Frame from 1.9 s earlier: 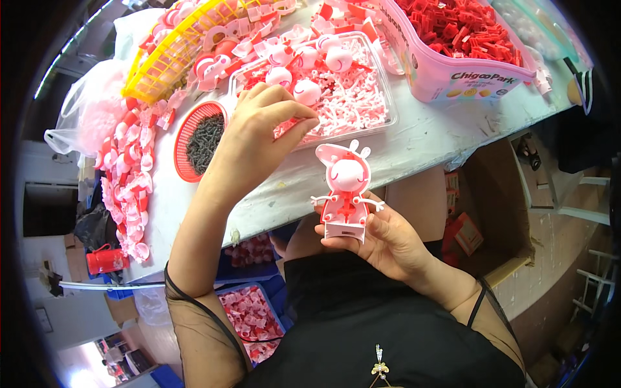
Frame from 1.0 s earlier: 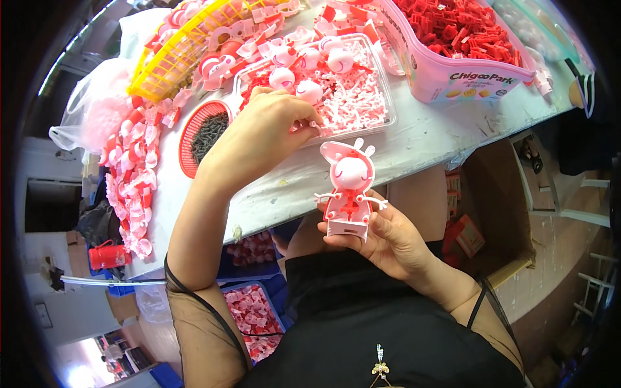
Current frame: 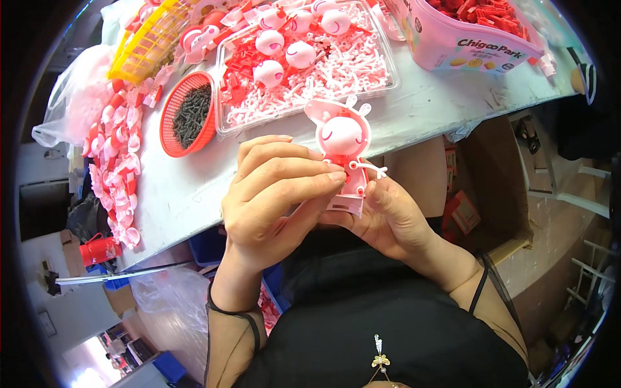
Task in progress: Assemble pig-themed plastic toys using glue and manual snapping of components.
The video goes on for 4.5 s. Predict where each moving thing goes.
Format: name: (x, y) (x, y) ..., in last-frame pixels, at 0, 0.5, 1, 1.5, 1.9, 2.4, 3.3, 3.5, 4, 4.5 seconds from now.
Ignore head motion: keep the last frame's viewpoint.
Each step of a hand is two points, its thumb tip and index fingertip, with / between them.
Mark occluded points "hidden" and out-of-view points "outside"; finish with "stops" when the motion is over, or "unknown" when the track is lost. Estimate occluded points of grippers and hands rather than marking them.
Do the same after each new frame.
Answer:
pink and red pig toy body with inner face and arms: (345, 158) (338, 160) (343, 154) (339, 152) (334, 155) (304, 183) (275, 174) (267, 174) (266, 179) (240, 172)
pink and red pig face shell: hidden hidden hidden (154, 93) (139, 149) (171, 173) (174, 173) (174, 182) (171, 182) (196, 190)
tiny black spring: (313, 98) (329, 138) (343, 173) (340, 169) (335, 172) (306, 202) (276, 191) (267, 191) (269, 198) hidden
left hand: (329, 184)/(334, 179) (326, 188)/(328, 177) (109, 144)/(108, 135) (160, 100)/(152, 89) (135, 167)/(131, 152) (166, 195)/(152, 186) (176, 178)/(170, 170) (172, 186)/(160, 177) (182, 189)/(160, 178) (218, 244)/(175, 195)
right hand: (370, 179)/(332, 157) (364, 174)/(327, 160) (377, 169)/(329, 156) (368, 167)/(328, 154) (363, 171)/(322, 156) (325, 204)/(297, 178) (290, 194)/(269, 165) (284, 195)/(264, 166) (283, 202)/(264, 170) (248, 216)/(235, 175)

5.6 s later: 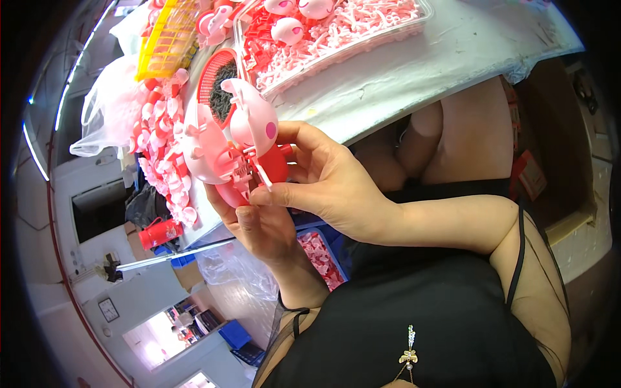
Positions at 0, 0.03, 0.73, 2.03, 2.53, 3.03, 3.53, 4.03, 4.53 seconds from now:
pink and red pig toy body with inner face and arms: (258, 141) (258, 141) (268, 136) (299, 132) (298, 132) (288, 132) (301, 131) (350, 223) (378, 248)
pink and red pig face shell: (213, 155) (214, 155) (239, 139) (269, 136) (270, 135) (260, 134) (278, 133) (342, 216) (373, 241)
left hand: (232, 213)/(206, 174) (233, 213)/(206, 175) (244, 198)/(215, 161) (266, 193)/(240, 156) (271, 185)/(244, 152) (264, 189)/(231, 153) (306, 170)/(249, 141) (349, 246)/(334, 210) (373, 265)/(368, 234)
right hand: (258, 197)/(258, 136) (258, 197)/(257, 136) (265, 192)/(266, 138) (283, 183)/(279, 139) (287, 177)/(283, 137) (291, 180)/(273, 129) (292, 176)/(283, 133) (366, 211)/(350, 174) (387, 239)/(379, 222)

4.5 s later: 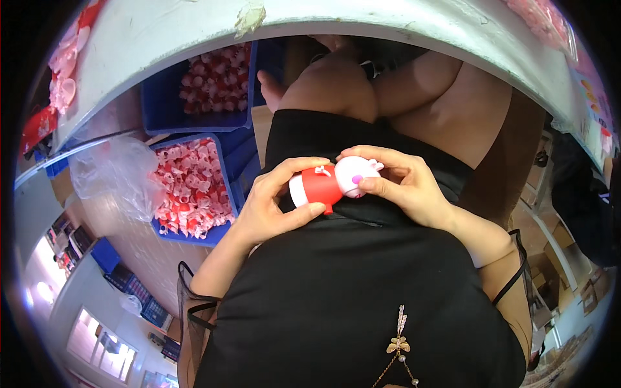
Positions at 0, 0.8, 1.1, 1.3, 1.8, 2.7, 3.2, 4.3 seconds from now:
pink and red pig toy body with inner face and arms: (337, 187) (336, 200) (334, 187) (331, 150) (361, 155) (367, 153) (363, 153) (329, 180)
pink and red pig face shell: (334, 177) (334, 192) (331, 179) (335, 148) (363, 152) (367, 150) (363, 150) (329, 171)
left hand: (322, 208)/(321, 164) (328, 220)/(324, 183) (327, 212)/(320, 175) (311, 177)/(308, 145) (353, 180)/(350, 143) (353, 169)/(351, 139) (367, 176)/(357, 141) (326, 190)/(324, 155)
right hand: (361, 181)/(346, 154) (349, 206)/(343, 182) (349, 197)/(338, 169) (379, 124)/(352, 103) (374, 119)/(358, 111) (395, 121)/(367, 109) (385, 119)/(361, 111) (346, 198)/(337, 148)

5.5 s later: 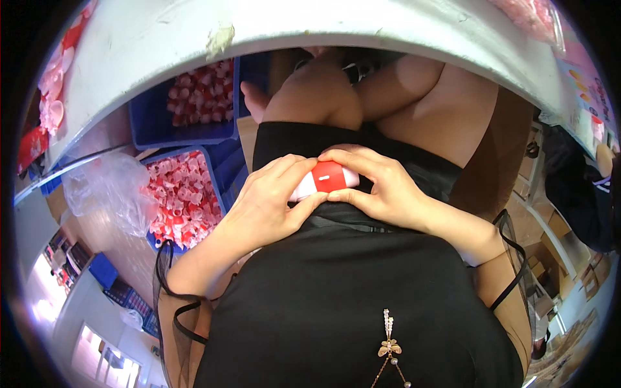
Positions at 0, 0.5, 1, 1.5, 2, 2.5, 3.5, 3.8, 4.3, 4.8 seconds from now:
pink and red pig toy body with inner face and arms: (322, 183) (358, 155) outside hidden hidden hidden hidden hidden hidden hidden
pink and red pig face shell: (321, 175) (358, 140) outside hidden hidden hidden hidden hidden hidden hidden
left hand: (319, 199)/(317, 167) (325, 172)/(324, 103) (478, 48)/outside unknown
right hand: (334, 198)/(327, 156) (381, 186)/(389, 108) (552, 37)/outside unknown

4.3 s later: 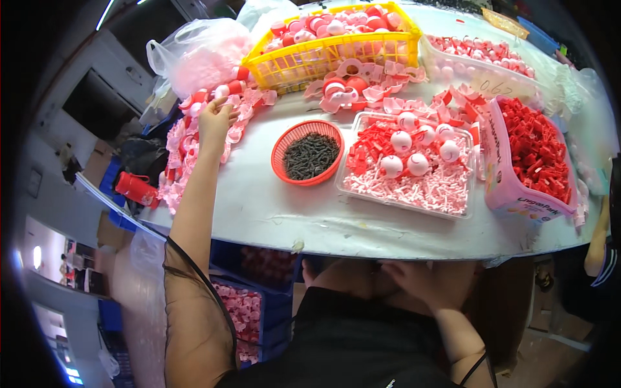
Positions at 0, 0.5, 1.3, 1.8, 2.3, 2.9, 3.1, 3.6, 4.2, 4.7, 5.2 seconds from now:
hollow pink pig half shell: hidden (240, 109) (269, 183) stops
pink pig back shell with ring opening: (339, 92) (339, 92) (339, 92) (341, 92) (346, 128) (407, 226) (419, 226) (427, 228) (423, 232) (412, 228) (408, 227)
small red plastic insert: hidden hidden hidden hidden hidden hidden hidden hidden (380, 149) (385, 160) (409, 234)
left hand: (230, 103)/(228, 97) (250, 117)/(244, 108) (280, 142)/(274, 143) (330, 88)/(338, 77) (303, 131)/(311, 124) (373, 240)/(372, 238) (394, 251)/(392, 252) (377, 165)/(375, 153) (376, 150)/(382, 140) (374, 153)/(376, 143) (393, 232)/(401, 224)
right hand: (387, 269)/(389, 253) (398, 247)/(402, 235) (395, 249)/(398, 238) (397, 247)/(401, 234) (361, 291)/(353, 283) (411, 241)/(403, 208) (436, 243)/(415, 211) (449, 237)/(417, 221) (437, 248)/(417, 221) (433, 237)/(409, 218) (436, 237)/(408, 216)

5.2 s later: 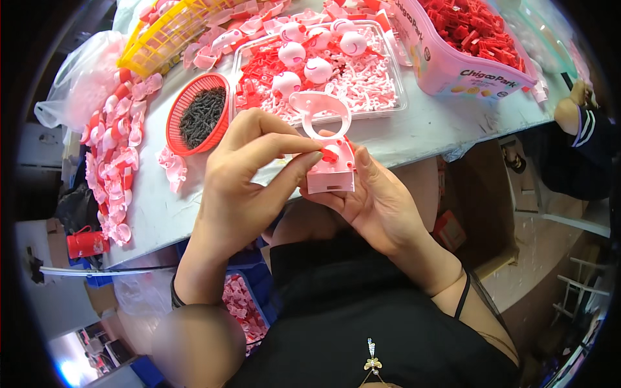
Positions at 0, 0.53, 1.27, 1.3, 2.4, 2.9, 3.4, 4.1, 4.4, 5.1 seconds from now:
pink pig back shell with ring opening: (328, 146) (332, 144) (373, 137) (372, 139) (312, 163) (315, 164) (308, 165) (322, 176) (318, 173) (327, 174)
small red plastic insert: (328, 154) (335, 156) (372, 150) (370, 152) (315, 177) (319, 177) (312, 178) (326, 190) (322, 187) (331, 188)
pink face ball with red stem: (286, 84) (286, 84) (286, 85) (286, 85) (197, 252) (195, 248) (198, 247) (195, 245) (196, 246) (193, 249)
left hand: (308, 159)/(313, 146) (321, 165)/(329, 150) (294, 99)/(288, 73) (294, 99)/(289, 74) (203, 258)/(188, 245) (207, 252)/(186, 240) (203, 249)/(189, 240) (204, 246)/(188, 235) (199, 247)/(188, 237) (201, 253)/(185, 240)
right hand: (366, 146)/(324, 133) (370, 147)/(328, 139) (409, 146)/(364, 136) (406, 147)/(361, 138) (350, 161)/(301, 163) (348, 166)/(308, 158) (340, 164)/(300, 161) (363, 179)/(311, 174) (355, 174)/(309, 170) (365, 174)/(316, 174)

